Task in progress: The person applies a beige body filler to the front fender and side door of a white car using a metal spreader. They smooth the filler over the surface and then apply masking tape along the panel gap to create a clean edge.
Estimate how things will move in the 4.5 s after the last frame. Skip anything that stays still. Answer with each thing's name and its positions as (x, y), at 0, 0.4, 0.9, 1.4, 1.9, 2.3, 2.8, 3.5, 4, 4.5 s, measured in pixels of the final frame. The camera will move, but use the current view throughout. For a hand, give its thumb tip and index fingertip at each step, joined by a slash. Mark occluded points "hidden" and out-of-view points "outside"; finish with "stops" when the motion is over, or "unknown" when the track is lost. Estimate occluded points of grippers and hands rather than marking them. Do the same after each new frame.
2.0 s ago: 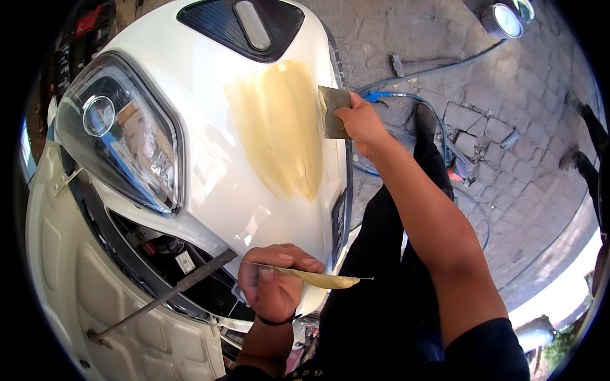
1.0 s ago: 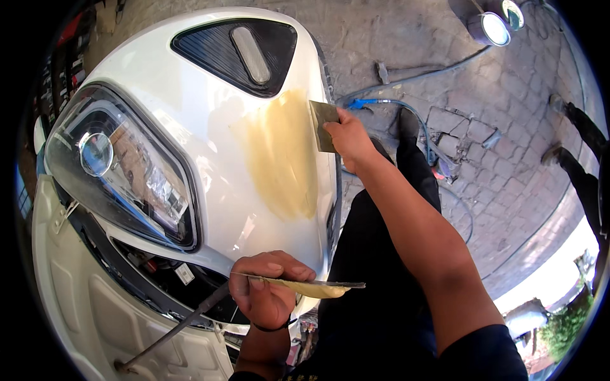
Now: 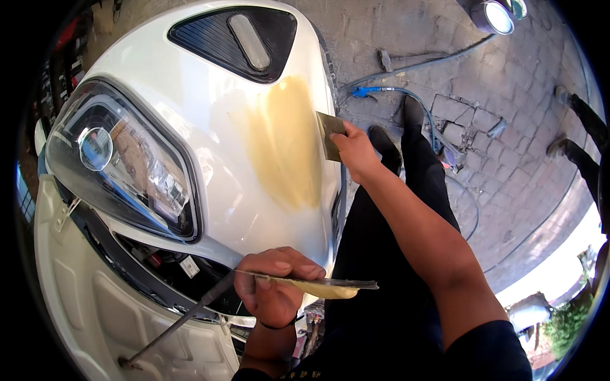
small metal spreader: (331, 136) (312, 134) (334, 129) (295, 145) (335, 166) (319, 168) (338, 177) (322, 198) (328, 168) (293, 230)
wide metal putty plate with filler: (310, 284) (306, 290) (313, 289) (314, 293) (309, 291) (297, 296) (268, 293) (311, 296) (361, 311) (357, 317)
left hand: (264, 279)/(281, 265) (262, 283)/(278, 271) (265, 287)/(286, 270) (268, 287)/(286, 273) (263, 287)/(280, 272) (261, 294)/(269, 278) (222, 291)/(231, 275) (272, 288)/(287, 278) (325, 301)/(347, 296) (319, 309)/(334, 299)
right hand: (331, 137)/(323, 124) (313, 148)/(309, 124) (334, 126)/(327, 115) (298, 166)/(295, 132) (337, 167)/(330, 153) (319, 182)/(318, 159) (339, 182)/(334, 166) (330, 204)/(321, 187) (327, 167)/(320, 159) (297, 235)/(292, 217)

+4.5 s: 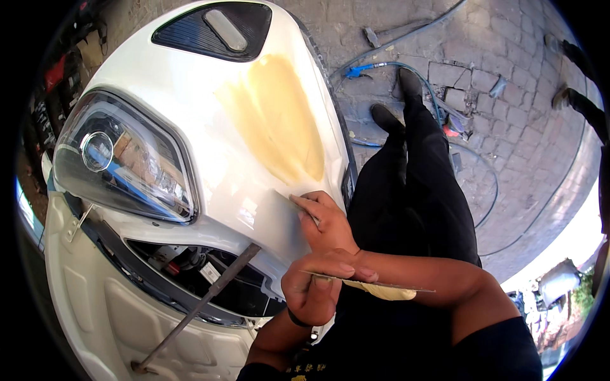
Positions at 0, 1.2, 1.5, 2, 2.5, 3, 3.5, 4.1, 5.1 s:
small metal spreader: (297, 207) (278, 166) (327, 132) (315, 95) (278, 133) (329, 91) (290, 82) (334, 126) (301, 101)
wide metal putty plate with filler: (372, 286) (323, 312) (333, 310) (321, 262) (282, 279) (293, 267) (307, 262) (319, 275) (370, 264)
left hand: (324, 279)/(343, 268) (263, 307)/(291, 288) (268, 305)/(295, 290) (268, 250)/(283, 239) (221, 261)/(253, 249) (233, 253)/(253, 241) (251, 250)/(268, 239) (247, 266)/(276, 249) (306, 258)/(334, 248)
right hand: (302, 212)/(294, 194) (279, 192)/(280, 159) (331, 141)/(324, 125) (312, 89)/(303, 87) (274, 155)/(281, 123) (329, 85)/(321, 83) (289, 91)/(289, 83) (338, 125)/(330, 120) (300, 105)/(295, 103)

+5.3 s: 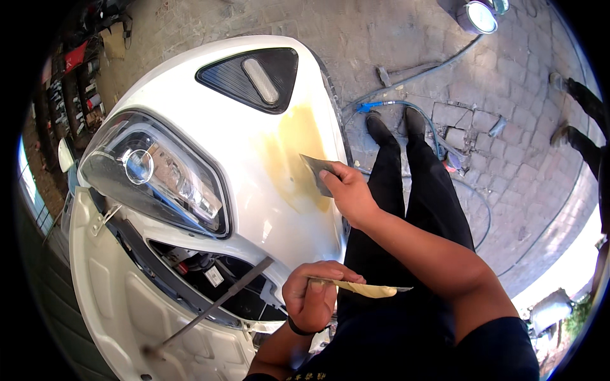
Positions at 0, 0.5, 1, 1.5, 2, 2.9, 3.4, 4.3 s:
small metal spreader: (319, 174) (325, 126) (327, 183) (350, 231) (388, 73) hidden hidden hidden
wide metal putty plate with filler: (358, 287) (346, 278) (319, 253) (281, 248) (250, 142) hidden hidden hidden
left hand: (316, 280)/(335, 273) (300, 273)/(319, 267) (279, 250)/(294, 243) (237, 248)/(256, 236) (211, 195)/(240, 161) unknown
right hand: (324, 169)/(318, 164) (324, 116)/(317, 115) (339, 185)/(319, 176) (380, 235)/(354, 223) (404, 42)/(373, 28) unknown

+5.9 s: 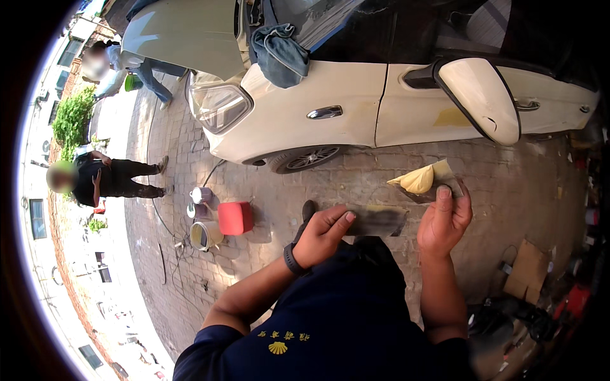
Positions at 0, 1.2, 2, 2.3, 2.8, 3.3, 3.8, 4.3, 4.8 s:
small metal spreader: (429, 181) (266, 201) (361, 216) (359, 205) (323, 222) (288, 227) (286, 218) (283, 216) (336, 212)
wide metal putty plate with filler: (376, 220) (246, 205) (308, 190) (336, 208) (318, 232) (283, 235) (282, 225) (278, 225) (332, 220)
small red stool: (235, 218) (235, 218) (235, 218) (235, 218) (235, 218) (235, 218) (232, 227) (233, 234) (265, 294)
left hand: (352, 215)/(345, 230) (227, 193)/(241, 198) (281, 189)/(294, 193) (309, 220)/(320, 225) (270, 233)/(269, 228) (241, 192)/(241, 196) (252, 220)/(249, 220) (251, 233)/(247, 228) (283, 281)/(277, 282)
right hand: (439, 188)/(437, 177) (271, 208)/(272, 196) (377, 209)/(372, 198) (366, 200)/(361, 192) (325, 217)/(325, 213) (289, 223)/(292, 221) (287, 213)/(291, 212) (285, 212)/(287, 210) (338, 205)/(336, 202)

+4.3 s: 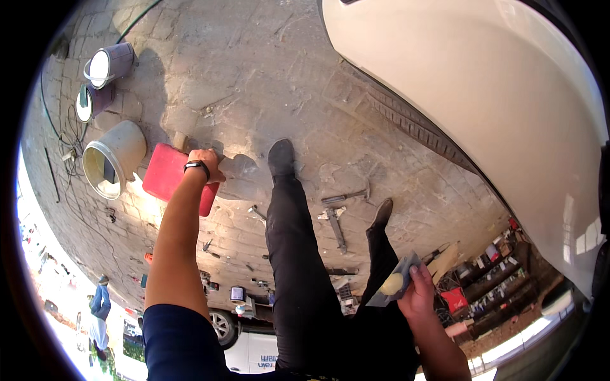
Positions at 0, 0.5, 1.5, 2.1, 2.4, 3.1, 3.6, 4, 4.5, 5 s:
small metal spreader: (407, 272) (457, 274) (482, 264) (466, 212) (463, 202) (483, 194) (464, 197) (479, 213) (484, 217) (478, 215)
wide metal putty plate with filler: (392, 285) (448, 281) (474, 269) (458, 219) (453, 208) (471, 205) (454, 209) (467, 225) (473, 227) (467, 225)
small red stool: (181, 179) (288, 320) (343, 333) (400, 254) (390, 231) (395, 227) (410, 233) (416, 234) stops
left hand: (222, 177)/(209, 158) (300, 289)/(281, 281) (367, 293)/(357, 291) (363, 239)/(356, 239) (355, 220)/(351, 209) (356, 223)/(348, 212) (377, 239)/(374, 223) (364, 213)/(357, 202) (339, 199)/(328, 192) (323, 196)/(316, 192)
right hand: (414, 266)/(410, 256) (464, 270)/(460, 260) (487, 261)/(485, 252) (472, 210)/(468, 202) (468, 198)/(465, 192) (487, 195)/(485, 188) (469, 194)/(464, 187) (483, 213)/(479, 207) (489, 218)/(484, 211) (484, 215)/(478, 208)

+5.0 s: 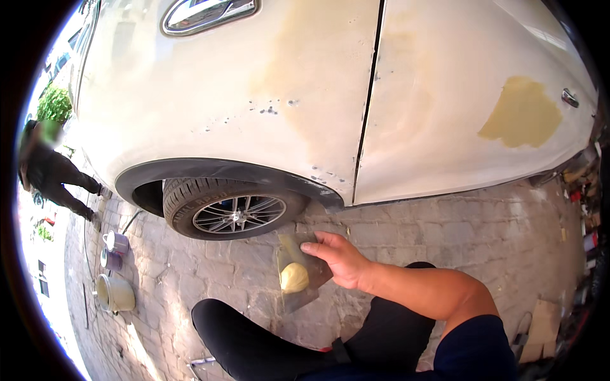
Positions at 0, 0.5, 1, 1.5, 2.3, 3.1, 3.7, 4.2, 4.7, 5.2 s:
small metal spreader: (303, 253) (346, 232) (387, 260) (404, 246) (353, 226) (343, 198) (345, 194) (350, 160) (346, 136) (354, 91)
wide metal putty plate with filler: (296, 279) (320, 247) (352, 268) (346, 284) (289, 248) (295, 248) (302, 250) (284, 233) stops
left hand: (238, 341)/(238, 341) (171, 340)/(163, 322) (334, 289)/(341, 267) (322, 295)/(320, 292) (258, 244)/(273, 233) (268, 246)/(281, 235) (274, 245)/(288, 235) (255, 235)/(267, 225) (256, 235)/(269, 220) (258, 234)/(272, 218)
right hand: (304, 244)/(295, 246) (355, 227)/(340, 216) (397, 253)/(390, 241) (424, 247)/(420, 229) (371, 213)/(361, 207) (354, 178)/(347, 187) (353, 174)/(346, 180) (358, 145)/(351, 153) (363, 122)/(357, 128) (370, 82)/(363, 86)

